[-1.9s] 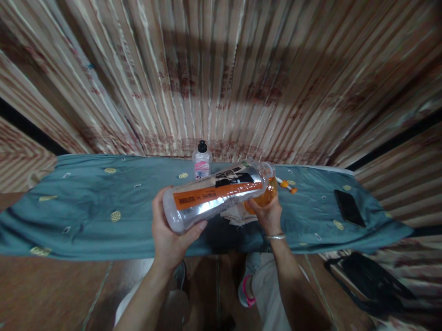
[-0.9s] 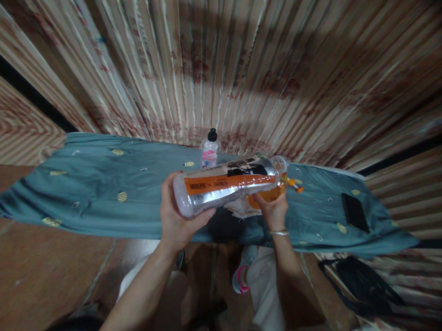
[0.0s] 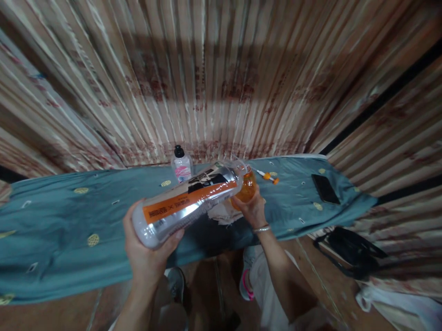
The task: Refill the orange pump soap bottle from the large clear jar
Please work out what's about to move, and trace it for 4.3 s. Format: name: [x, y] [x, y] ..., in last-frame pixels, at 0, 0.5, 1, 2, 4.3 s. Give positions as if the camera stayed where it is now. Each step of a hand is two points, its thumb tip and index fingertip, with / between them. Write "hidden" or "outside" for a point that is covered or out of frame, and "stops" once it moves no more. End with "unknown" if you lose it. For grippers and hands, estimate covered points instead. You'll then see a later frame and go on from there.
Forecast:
large clear jar with orange and silver label: [188, 202] [186, 204] [186, 203] [186, 202] [192, 193]
left hand: [180, 227]/[143, 201] [177, 225]/[141, 201] [179, 226]/[141, 200] [181, 224]/[145, 196] [179, 210]/[152, 188]

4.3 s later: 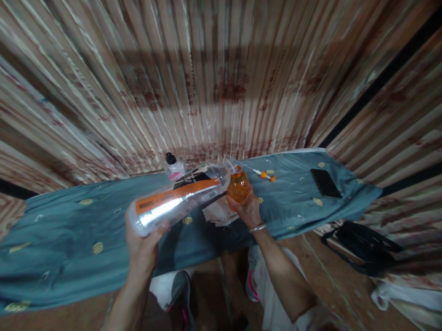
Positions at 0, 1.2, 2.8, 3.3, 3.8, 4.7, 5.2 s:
large clear jar with orange and silver label: [182, 199] [178, 205] stops
left hand: [168, 217]/[144, 197] [171, 226]/[139, 201] [171, 225]/[135, 199] stops

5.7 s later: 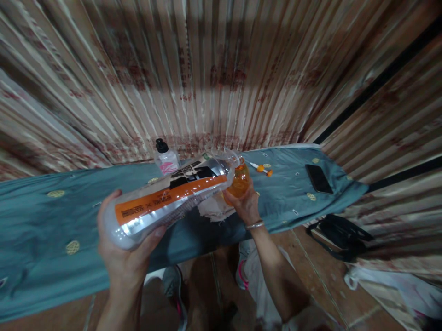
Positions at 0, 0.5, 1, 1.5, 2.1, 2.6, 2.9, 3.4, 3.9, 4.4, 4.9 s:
large clear jar with orange and silver label: [168, 200] [174, 198] [179, 196] [185, 194] [182, 197] [173, 199] stops
left hand: [166, 226]/[116, 192] [167, 226]/[118, 192] [170, 224]/[121, 191] [173, 223]/[126, 192] [171, 225]/[123, 193] [165, 222]/[119, 192] [164, 221]/[117, 191] stops

